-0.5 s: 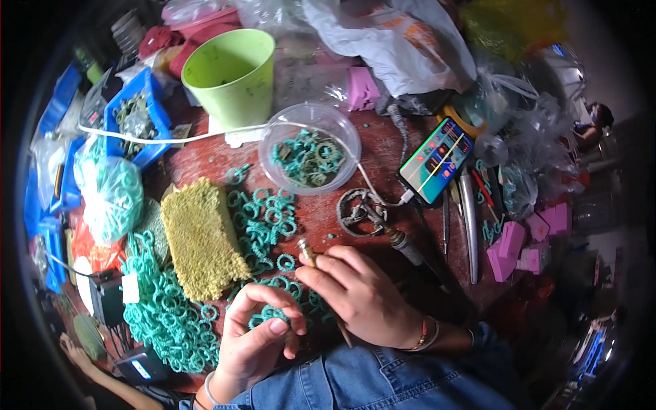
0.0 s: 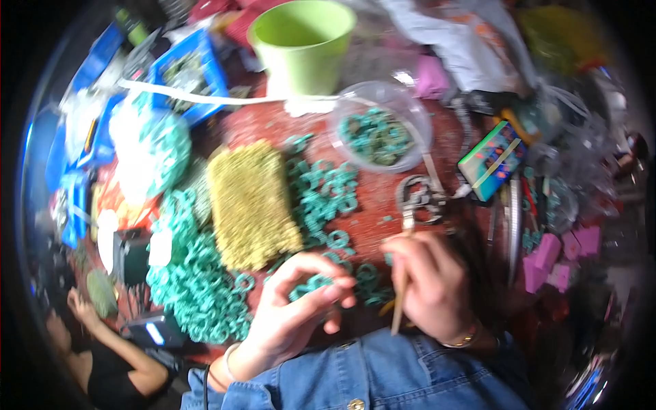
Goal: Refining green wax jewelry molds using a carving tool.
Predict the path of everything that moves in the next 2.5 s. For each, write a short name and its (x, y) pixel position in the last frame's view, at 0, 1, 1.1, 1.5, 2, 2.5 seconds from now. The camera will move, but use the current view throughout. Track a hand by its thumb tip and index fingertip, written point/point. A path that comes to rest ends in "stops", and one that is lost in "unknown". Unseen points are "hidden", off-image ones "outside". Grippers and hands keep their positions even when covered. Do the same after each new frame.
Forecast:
wooden-handled carving knife: (402, 275) (416, 281) (421, 278) (420, 282) (420, 282) (433, 298)
green wax ring mold: hidden (362, 286) (358, 281) (358, 278) (356, 278) (349, 275)
left hand: (333, 290)/(333, 271) (359, 304)/(356, 277) (356, 302)/(351, 271) (354, 302)/(350, 263) (358, 303)/(353, 264) (353, 298)/(347, 260)
right hand: (399, 264)/(392, 248) (376, 291)/(386, 262) (379, 290)/(389, 261) (379, 288)/(392, 272) (380, 288)/(397, 269) (405, 290)/(404, 271)

